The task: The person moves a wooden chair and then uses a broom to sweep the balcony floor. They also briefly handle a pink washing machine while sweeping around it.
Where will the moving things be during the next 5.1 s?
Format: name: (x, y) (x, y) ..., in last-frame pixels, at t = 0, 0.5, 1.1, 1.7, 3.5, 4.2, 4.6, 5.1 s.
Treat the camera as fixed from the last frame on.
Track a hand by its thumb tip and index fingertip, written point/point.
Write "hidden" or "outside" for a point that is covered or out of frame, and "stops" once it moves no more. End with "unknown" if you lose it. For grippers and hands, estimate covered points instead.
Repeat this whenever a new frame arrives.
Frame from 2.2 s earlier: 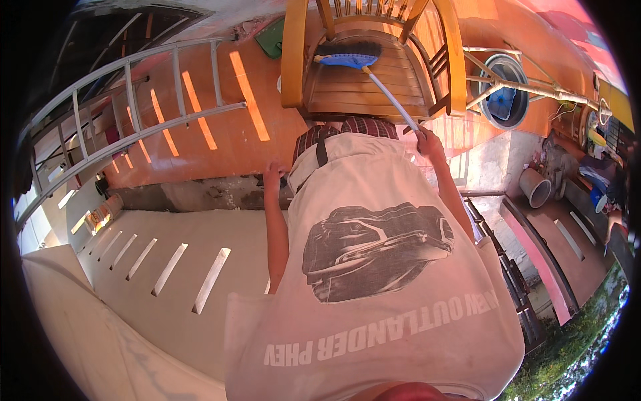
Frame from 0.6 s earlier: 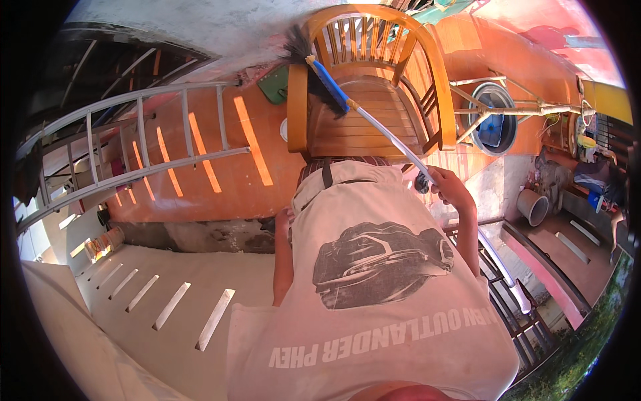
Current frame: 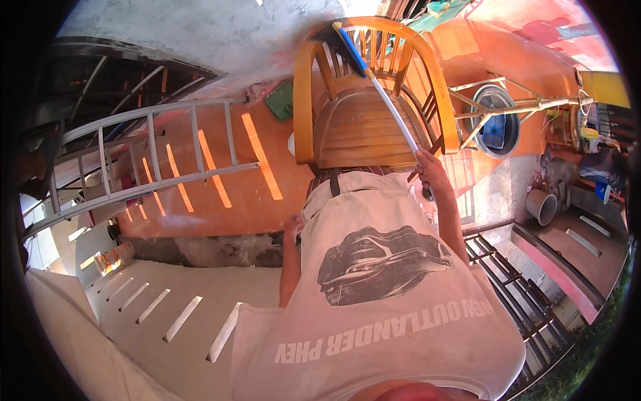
broom with blue head, black bristles and white handle: (400, 122) (392, 133) (457, 106) (519, 191) (420, 176) (441, 219) (459, 238) (410, 179)
left hand: (295, 213)/(300, 212) (297, 217)/(301, 215) (297, 217)/(300, 215) (291, 206)/(293, 204) (363, 187)/(367, 176) (460, 247)/(457, 244) (477, 255)/(478, 253) (422, 187)/(416, 187)
right hand: (418, 152)/(413, 149) (402, 153)/(398, 157) (454, 121)/(454, 114) (525, 220)/(530, 221) (426, 194)/(426, 183) (481, 300)/(467, 297) (535, 345)/(510, 350) (466, 258)/(445, 267)

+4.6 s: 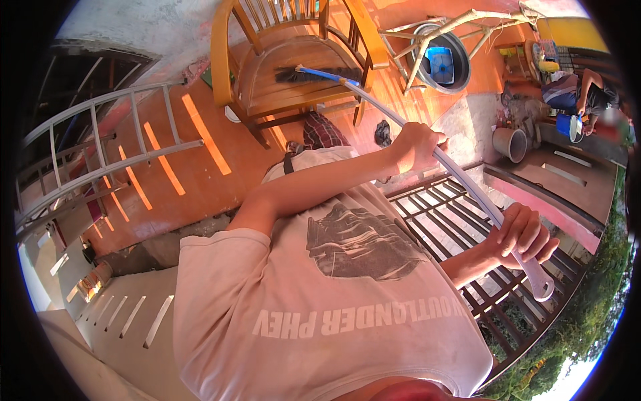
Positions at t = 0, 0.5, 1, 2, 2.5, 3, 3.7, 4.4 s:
broom with blue head, black bristles and white handle: (398, 120) (319, 70) (306, 68) (252, 163) (256, 206) (255, 112) (238, 131) (256, 126)
left hand: (435, 153)/(436, 150) (349, 93)/(341, 95) (338, 78)/(334, 76) (252, 265)/(267, 254) (277, 389)/(253, 368) (226, 209)/(217, 191) (206, 244)/(196, 230) (221, 253)/(212, 239)
right hand: (559, 243)/(524, 260) (407, 126)/(383, 150) (436, 101)/(395, 125) (253, 158)/(258, 160) (249, 213)/(268, 209) (261, 107)/(263, 103) (246, 122)/(247, 138) (256, 132)/(261, 140)

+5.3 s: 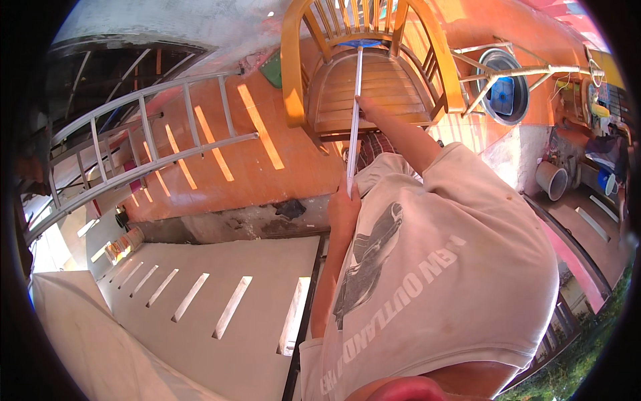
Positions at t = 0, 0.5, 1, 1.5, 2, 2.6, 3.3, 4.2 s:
broom with blue head, black bristles and white handle: (358, 98) (340, 128) (307, 194) (302, 179) (307, 172) (305, 118) (351, 104) (317, 88)
left hand: (354, 186)/(344, 173) (297, 273)/(291, 243) (247, 392)/(230, 369) unknown
right hand: (351, 97)/(349, 102) (341, 122)/(349, 112) (325, 159)/(328, 146) (317, 145)/(321, 133) (323, 146)/(325, 136) (309, 107)/(314, 101) (370, 91)/(378, 86) (339, 67)/(346, 62)

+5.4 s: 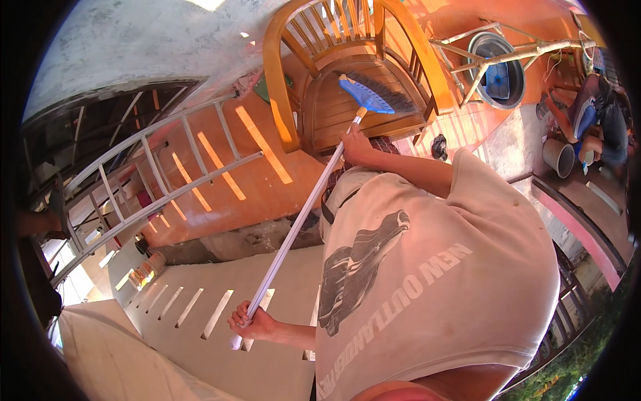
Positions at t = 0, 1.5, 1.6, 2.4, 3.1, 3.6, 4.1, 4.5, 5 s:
broom with blue head, black bristles and white handle: (329, 168) (275, 148) (296, 132) (348, 247) (339, 279) (303, 249) (281, 223) (311, 267) (325, 262)
left hand: (227, 318)/(234, 322) (301, 315)/(311, 318) (327, 285)/(333, 288) (321, 229)/(325, 212) (392, 219)/(372, 211) (351, 178)/(328, 183) (321, 149)/(300, 160) (322, 198)/(318, 204) (338, 201)/(335, 207)
right hand: (342, 148)/(344, 138) (268, 82)/(268, 76) (282, 81)/(275, 84) (340, 240)/(338, 231) (400, 112)/(393, 101) (382, 105)/(379, 101) (354, 94)/(346, 89) (373, 36)/(366, 22) (358, 5)/outside

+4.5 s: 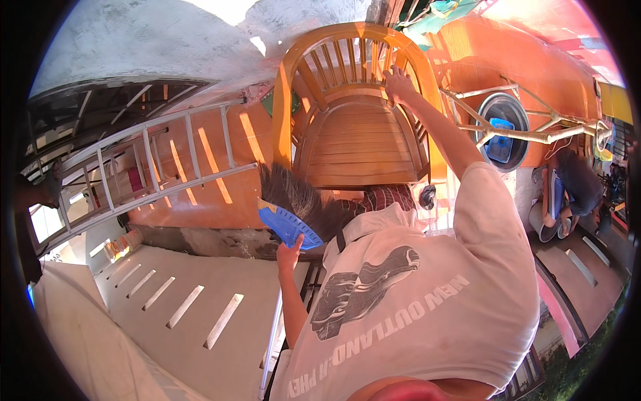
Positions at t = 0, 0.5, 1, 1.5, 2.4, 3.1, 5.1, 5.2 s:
broom with blue head, black bristles and white handle: (280, 296) (293, 298) (292, 291) (284, 258) (286, 274) (285, 285) (215, 312) (213, 311)
wooden armchair with slatted back: (358, 122) (358, 128) (356, 133) (359, 139) (360, 160) (352, 166) hidden hidden
left hand: (302, 238)/(298, 240) (316, 246)/(312, 248) (309, 235)/(307, 239) (264, 229)/(272, 241) (267, 248)/(275, 257) (259, 258)/(267, 266) (210, 319)/(206, 311) (207, 317)/(203, 310)
right hand: (387, 89)/(385, 73) (381, 46)/(388, 24) (374, 54)/(383, 30) (379, 75)/(389, 52) (388, 103)/(407, 78) (384, 109)/(401, 89) (261, 215)/(266, 206) (259, 213)/(264, 204)

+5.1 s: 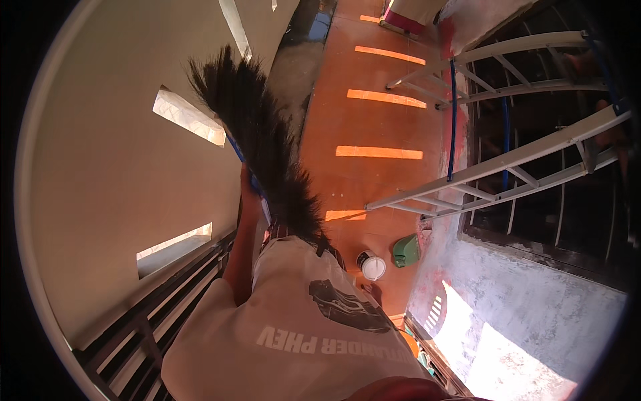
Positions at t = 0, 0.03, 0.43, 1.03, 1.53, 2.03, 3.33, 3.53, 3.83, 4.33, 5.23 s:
broom with blue head, black bristles and white handle: (262, 200) (266, 197) (339, 76) (361, 52) (372, 1) outside (414, 17) (422, 17) (453, 18) (454, 9) (448, 50)
left hand: (242, 171)/(259, 164) (245, 161)/(262, 156) (310, 55)/(321, 60) (327, 5)/(335, 4) outside outside/(320, 2) outside outside outside outside outside
right hand: (365, 283)/(367, 282) (367, 282)/(369, 281) (384, 223)/(397, 221) (399, 100)/(397, 108) (412, 36)/(415, 41) outside/(403, 2) (402, 12)/(396, 12) (415, 13)/(410, 15) (452, 19)/(451, 23) (456, 13)/(457, 16) (456, 55)/(453, 58)

